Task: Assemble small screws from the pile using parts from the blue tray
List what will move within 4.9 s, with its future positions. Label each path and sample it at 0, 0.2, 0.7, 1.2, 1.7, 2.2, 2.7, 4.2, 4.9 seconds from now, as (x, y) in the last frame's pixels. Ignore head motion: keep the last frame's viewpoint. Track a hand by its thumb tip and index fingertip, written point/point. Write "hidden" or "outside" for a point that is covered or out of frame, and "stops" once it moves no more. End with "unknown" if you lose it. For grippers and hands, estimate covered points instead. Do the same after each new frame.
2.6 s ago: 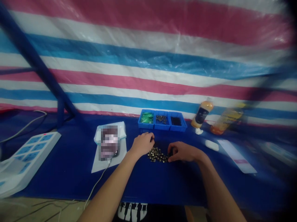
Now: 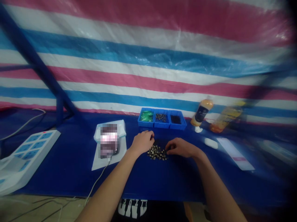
right hand: (168, 153)/(166, 152) (167, 147)/(166, 147) (165, 150)/(165, 147) (168, 135)/(170, 141) (169, 134)/(169, 134) (167, 153)/(162, 151) (167, 144)/(165, 143) (168, 141)/(171, 137) (173, 136)/(170, 135)

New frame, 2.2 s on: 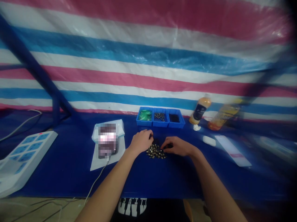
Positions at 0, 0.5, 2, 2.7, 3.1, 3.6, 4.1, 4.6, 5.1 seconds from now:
small metal screw: hidden hidden hidden hidden hidden hidden hidden (165, 153) (163, 135)
left hand: (152, 137)/(153, 136) (152, 137)/(152, 137) (152, 138)/(152, 137) (152, 137)/(153, 136) (152, 137)/(153, 136) (152, 137)/(152, 136) (152, 137)/(153, 137) (151, 138)/(153, 136) (161, 139)/(165, 133)
right hand: (165, 151)/(161, 150) (166, 142)/(163, 142) (166, 140)/(170, 136) (171, 135)/(168, 133) (170, 134)/(168, 133) (171, 126)/(170, 127) (168, 163)/(167, 155) (170, 156)/(169, 157) (164, 138)/(166, 139)

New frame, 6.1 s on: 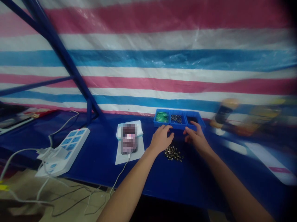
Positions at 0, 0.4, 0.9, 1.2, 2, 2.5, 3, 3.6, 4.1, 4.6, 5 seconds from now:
small metal screw: hidden hidden hidden hidden hidden hidden hidden (176, 152) (182, 142) (185, 138) (185, 130)
left hand: (174, 133)/(174, 128) (170, 137)/(168, 136) (173, 136)/(169, 136) (174, 137)/(169, 137) (174, 138)/(170, 137) stops
right hand: (187, 128)/(189, 123) (182, 162)/(182, 153) (182, 152)/(182, 152) (186, 145)/(181, 140) (185, 132)/(185, 127) (182, 153)/(182, 152) (177, 156)/(176, 151) (179, 153)/(178, 152) (185, 142)/(181, 144) (186, 138)/(187, 138) (187, 130)/(187, 135)

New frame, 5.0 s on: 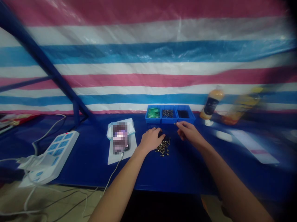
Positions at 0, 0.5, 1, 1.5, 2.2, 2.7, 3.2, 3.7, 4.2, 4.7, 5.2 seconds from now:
right hand: (177, 124)/(177, 129) (169, 142)/(169, 139) (172, 139)/(171, 140) (173, 134)/(169, 134) (175, 127)/(173, 127) (174, 127)/(174, 131) (172, 129)/(171, 125) (168, 145)/(168, 142) (171, 142)/(171, 142) (175, 138)/(171, 139) (176, 135)/(172, 134)

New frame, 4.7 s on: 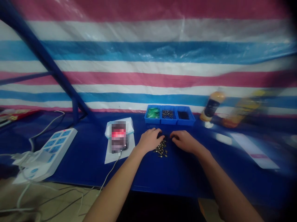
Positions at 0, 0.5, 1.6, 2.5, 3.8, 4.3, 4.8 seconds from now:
right hand: (174, 139)/(170, 140) (175, 136)/(171, 135) (170, 134)/(170, 130) (166, 137)/(163, 136) (171, 141)/(173, 137) (173, 143)/(171, 140) (176, 138)/(173, 137)

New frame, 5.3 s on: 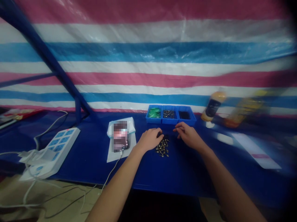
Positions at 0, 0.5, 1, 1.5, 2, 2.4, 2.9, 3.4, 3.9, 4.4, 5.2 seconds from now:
right hand: (177, 130)/(175, 128) (175, 133)/(174, 133) (177, 135)/(177, 136) (179, 123)/(179, 121) (168, 141)/(167, 140) (169, 141)/(168, 140) (171, 136)/(171, 135) (174, 132)/(174, 131) (174, 133)/(174, 133) (175, 129)/(177, 134) (171, 136)/(169, 137)

